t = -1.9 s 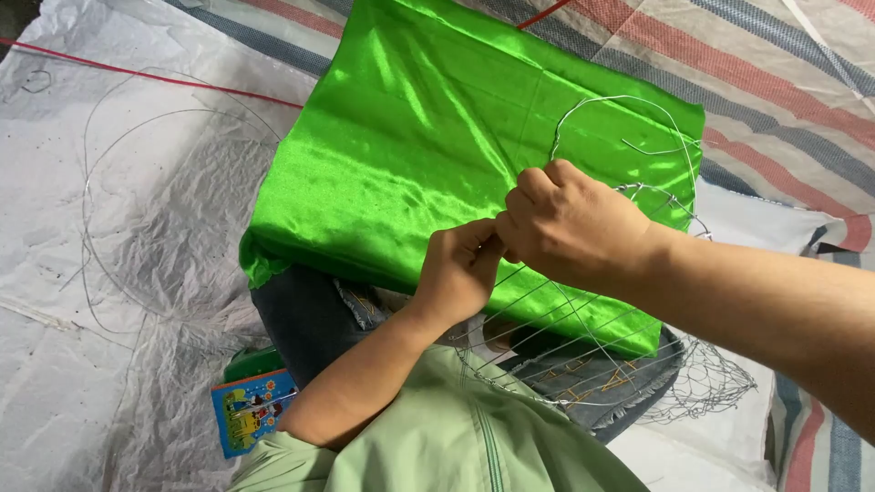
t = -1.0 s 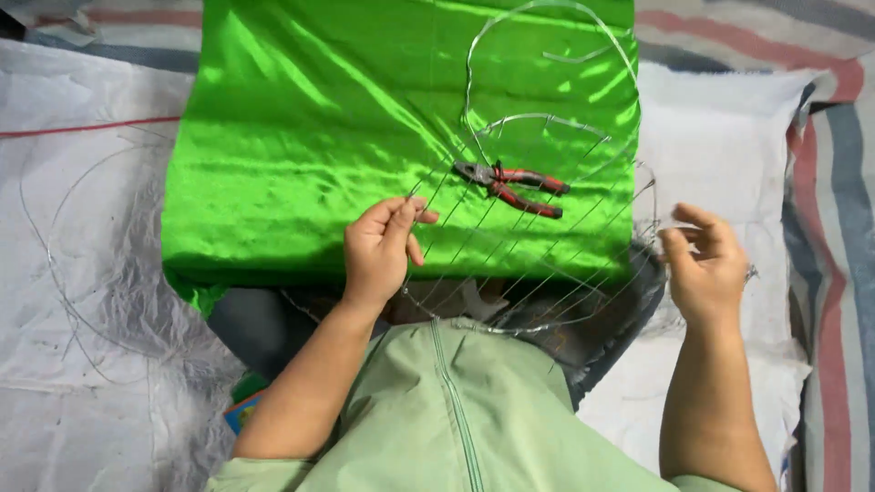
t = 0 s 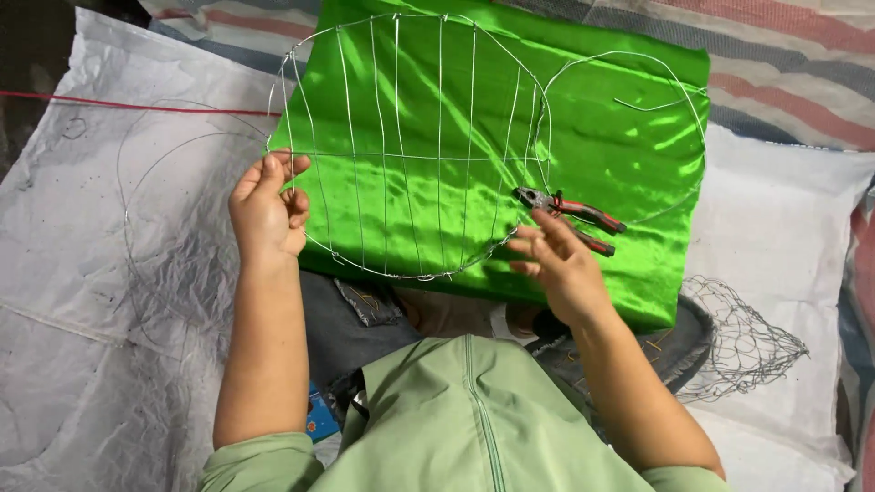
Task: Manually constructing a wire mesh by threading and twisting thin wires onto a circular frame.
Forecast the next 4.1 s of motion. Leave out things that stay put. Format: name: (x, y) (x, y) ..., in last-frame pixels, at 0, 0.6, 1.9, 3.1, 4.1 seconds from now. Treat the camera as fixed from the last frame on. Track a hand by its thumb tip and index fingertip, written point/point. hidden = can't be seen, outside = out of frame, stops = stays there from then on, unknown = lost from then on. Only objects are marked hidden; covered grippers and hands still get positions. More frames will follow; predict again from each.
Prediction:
round wire frame with cross wires: (407, 148) (409, 138) (399, 171) (441, 253) (445, 223)
left hand: (265, 158)/(281, 157) (241, 178)/(255, 175) (270, 234)/(277, 227) (481, 180)/(473, 176) (457, 114)/(469, 105)
right hand: (536, 240)/(538, 213) (512, 237)/(510, 236) (532, 222)/(521, 213) (500, 185)/(500, 178) (544, 163)/(555, 120)

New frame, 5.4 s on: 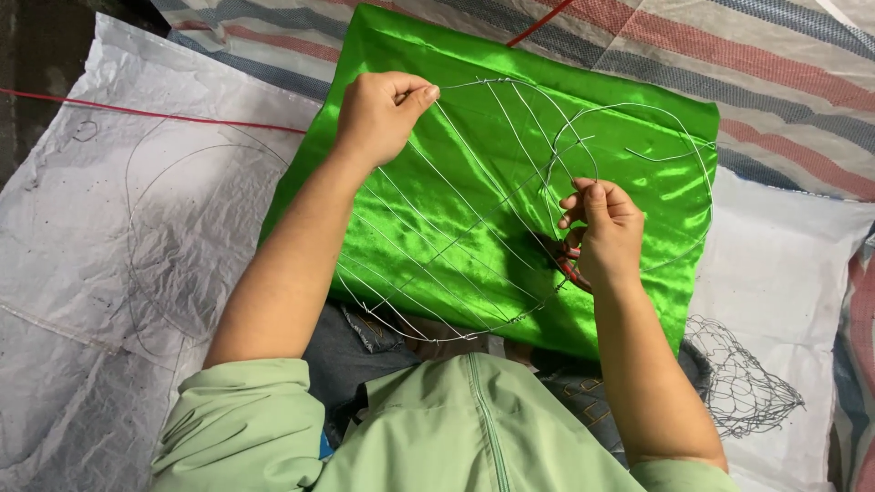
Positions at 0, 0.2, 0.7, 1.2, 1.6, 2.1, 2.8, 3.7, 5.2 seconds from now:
round wire frame with cross wires: (462, 216) (461, 213) (460, 204) (462, 205) (457, 203) (431, 175) (417, 204) (423, 194) (416, 187)
left hand: (431, 91)/(430, 95) (424, 96)/(422, 76) (377, 125)/(379, 141) (380, 123)/(387, 119) (388, 119)/(390, 112) (323, 241)/(331, 224) (293, 185)/(287, 174) (293, 241)/(305, 209) (338, 255)/(319, 256)
right hand: (595, 185)/(579, 185) (598, 182)/(583, 184) (602, 179)/(585, 179) (598, 179)/(580, 178) (594, 182)/(577, 178) (562, 200)/(547, 194) (548, 201)/(534, 199) (553, 203)/(539, 198) (538, 164)/(574, 139)

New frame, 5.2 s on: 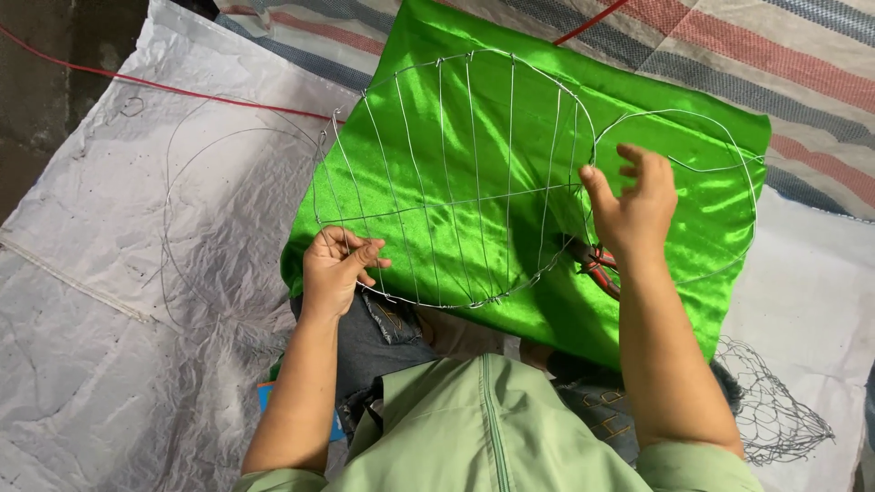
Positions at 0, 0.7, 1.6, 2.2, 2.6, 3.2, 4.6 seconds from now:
round wire frame with cross wires: (455, 182) (453, 189) (460, 187) (461, 192) (455, 188) (447, 220) (446, 238)
left hand: (373, 244)/(354, 243) (372, 255)/(354, 251) (376, 252)/(360, 249) (377, 251)/(359, 245) (360, 234)/(346, 220) (549, 214)/(518, 152) (540, 197)/(532, 197)
right hand: (583, 167)/(624, 145) (566, 92)/(567, 94) (567, 88)/(572, 99) (567, 96)/(568, 105) (585, 111)/(576, 117) (566, 152)/(560, 154) (552, 165)/(546, 168)

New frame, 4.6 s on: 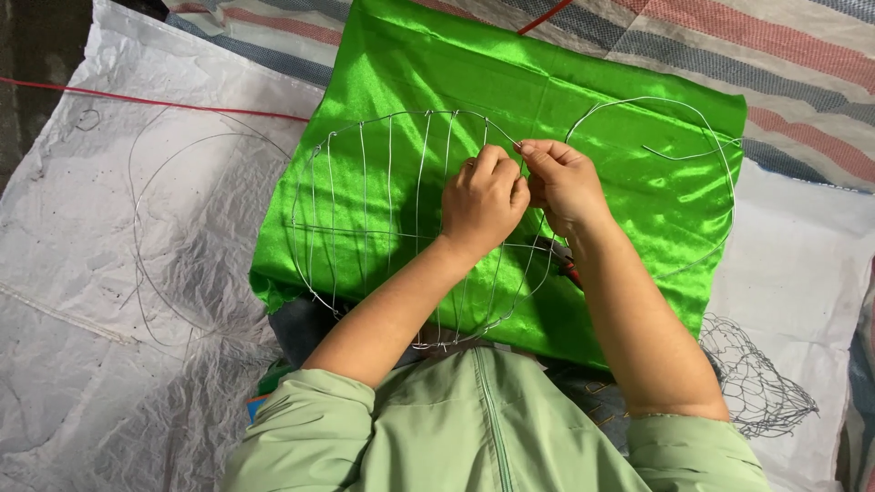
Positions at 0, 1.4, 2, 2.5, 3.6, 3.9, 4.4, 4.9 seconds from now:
round wire frame with cross wires: (421, 230) (426, 233) (433, 237) (428, 244) (438, 211) (442, 213) (443, 208) (435, 203)
left hand: (515, 180)/(507, 181) (522, 186)/(500, 134) (494, 124)/(486, 125) (498, 135)/(500, 139) (442, 334)/(444, 320) (448, 335)/(444, 333) (441, 339)/(448, 329) (436, 334)/(439, 327)
right hand: (525, 146)/(520, 148) (531, 152)/(529, 144) (541, 159)/(533, 153) (537, 160)/(531, 156) (561, 148)/(555, 137) (566, 151)/(561, 139) stops

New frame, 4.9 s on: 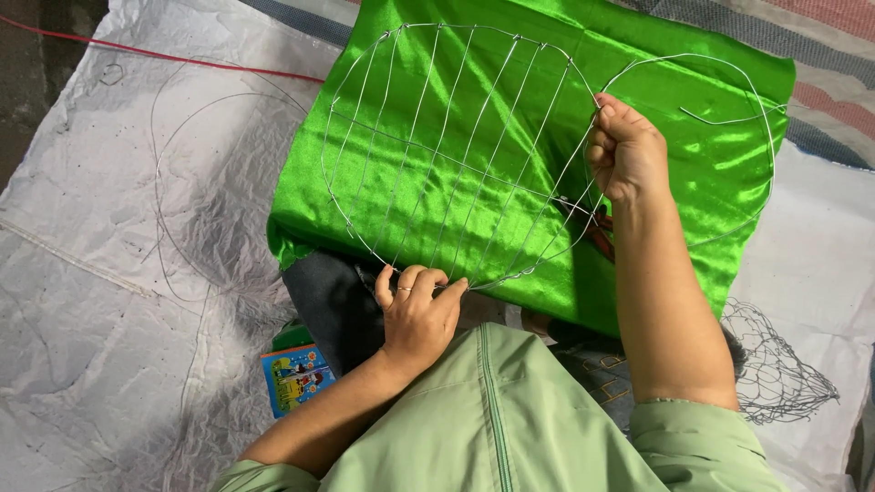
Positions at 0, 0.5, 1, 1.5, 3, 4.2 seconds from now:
round wire frame with cross wires: (462, 157) (460, 151) (461, 166) (463, 176) (454, 166) (454, 171)
red-handled pliers: (599, 230) (599, 230) (599, 230) (599, 230) (604, 236) (611, 310)
left hand: (457, 289)/(461, 283) (446, 168)/(447, 152) (498, 50)/(515, 32) (503, 44)/(497, 49) (517, 274)/(503, 258) (517, 267)/(524, 259)
right hand: (607, 109)/(600, 96) (607, 110)/(602, 100) (609, 115)/(603, 103) (612, 113)/(597, 107) (590, 248)/(613, 218) (603, 334)/(597, 297)

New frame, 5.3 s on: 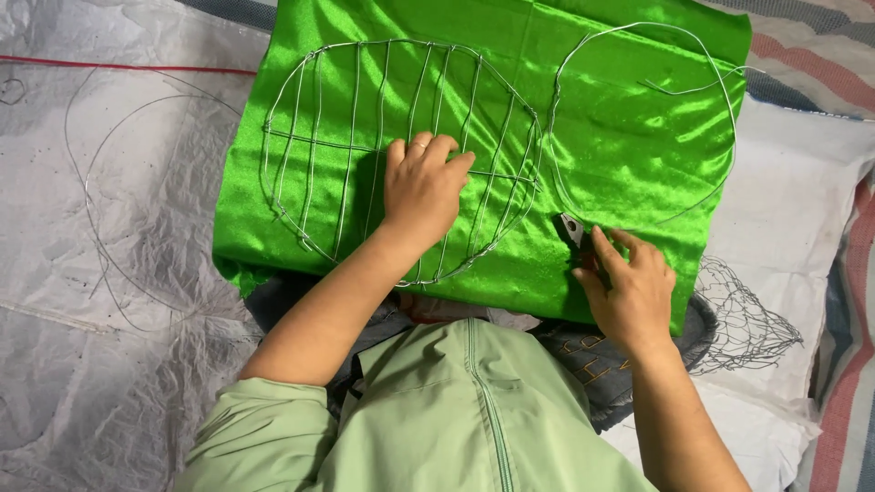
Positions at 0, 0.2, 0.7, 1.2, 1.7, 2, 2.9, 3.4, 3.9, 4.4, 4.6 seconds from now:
round wire frame with cross wires: (401, 160) (401, 157) (407, 157) (413, 150) (433, 146) (441, 142) (399, 174) stops
left hand: (465, 178)/(470, 158) (501, 166)/(507, 161) (517, 160)/(504, 169) (519, 174)/(513, 175) (407, 130)/(404, 105) (225, 180)/(275, 145) (271, 159)/(285, 146) (175, 297)/(165, 291) (342, 282)/(321, 271) (334, 273)/(334, 275) (265, 272)/(263, 265)
right hand: (577, 274)/(593, 229) (564, 230)/(568, 205) (526, 179)/(531, 190) (532, 177)/(527, 184) (554, 179)/(546, 172) (579, 177)/(567, 165) (561, 167)/(565, 139) unknown

